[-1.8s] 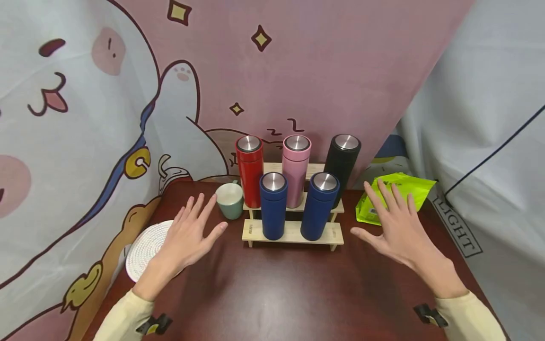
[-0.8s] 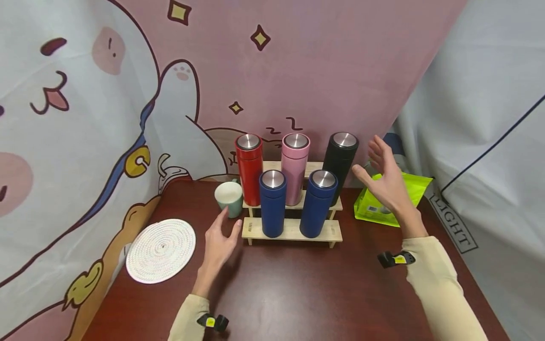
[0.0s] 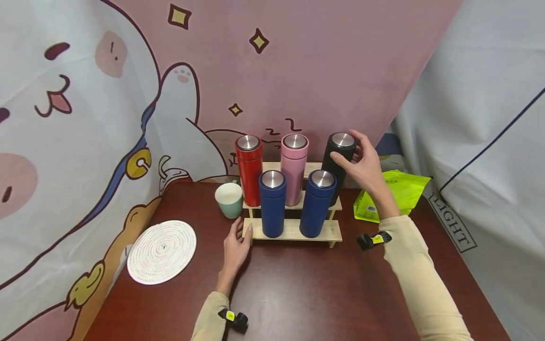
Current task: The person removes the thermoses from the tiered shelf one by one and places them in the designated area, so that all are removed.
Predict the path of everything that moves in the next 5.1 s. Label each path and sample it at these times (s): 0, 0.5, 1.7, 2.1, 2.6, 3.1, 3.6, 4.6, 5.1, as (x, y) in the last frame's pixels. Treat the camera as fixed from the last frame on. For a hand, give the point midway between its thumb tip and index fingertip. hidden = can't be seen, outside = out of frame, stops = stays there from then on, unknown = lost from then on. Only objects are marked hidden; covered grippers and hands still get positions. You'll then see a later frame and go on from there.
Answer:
black thermos: (337, 164) (338, 164) (375, 171) (389, 175) (412, 183) (438, 194) (453, 213) (462, 233) (461, 234)
right hand: (348, 142) (347, 145) (395, 142) (411, 146) (438, 155) (467, 170) (485, 190) (489, 213) (490, 209)

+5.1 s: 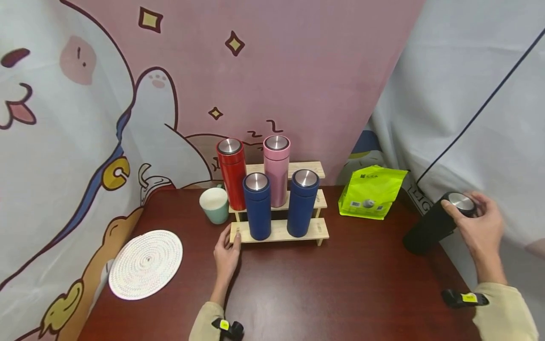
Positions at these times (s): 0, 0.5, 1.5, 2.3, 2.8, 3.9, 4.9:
right hand: (464, 198) (466, 179) (400, 150) (362, 138) (330, 149) (288, 148) (287, 146)

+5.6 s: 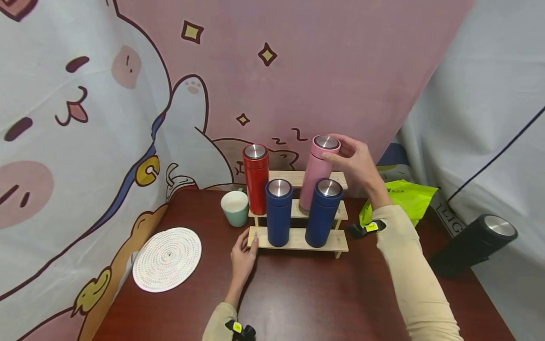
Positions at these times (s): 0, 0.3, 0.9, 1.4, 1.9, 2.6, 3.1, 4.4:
pink thermos: (318, 170) (329, 169) (350, 174) (367, 182) (389, 187) (422, 193) (428, 208) (436, 239)
right hand: (331, 145) (342, 145) (364, 149) (384, 155) (410, 161) (442, 169) (452, 184) (458, 221)

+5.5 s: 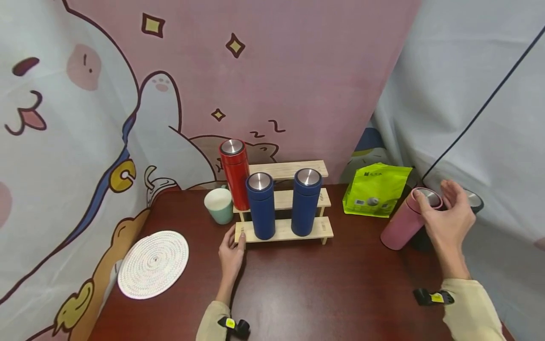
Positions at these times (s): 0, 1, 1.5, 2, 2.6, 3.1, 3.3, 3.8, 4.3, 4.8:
right hand: (439, 185) (398, 144) (378, 140) (343, 138) (305, 139) (275, 144) (265, 144) (247, 145) (236, 149) (236, 150)

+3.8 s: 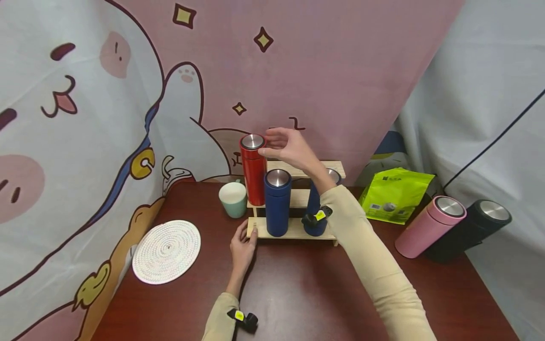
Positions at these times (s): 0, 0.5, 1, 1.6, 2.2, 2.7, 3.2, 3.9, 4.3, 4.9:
red thermos: (254, 170) (254, 170) (255, 170) (263, 164) (287, 156) (307, 157) (330, 154) (363, 160) (375, 171) (389, 188)
right hand: (268, 141) (257, 144) (257, 145) (267, 140) (294, 132) (316, 127) (343, 126) (380, 129) (394, 142) (409, 163)

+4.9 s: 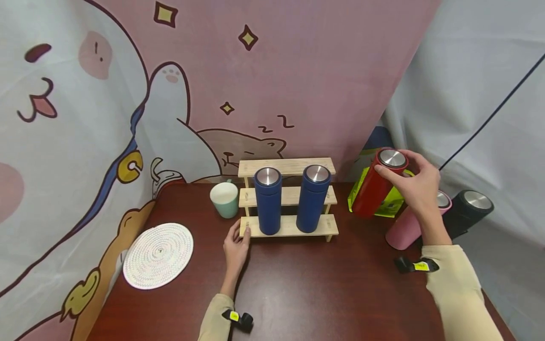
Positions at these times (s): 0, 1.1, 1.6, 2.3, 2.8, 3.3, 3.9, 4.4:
red thermos: (377, 184) (380, 215) stops
right hand: (397, 158) (398, 193) (399, 195) (398, 192) (402, 175) (365, 175) (329, 179) (322, 178)

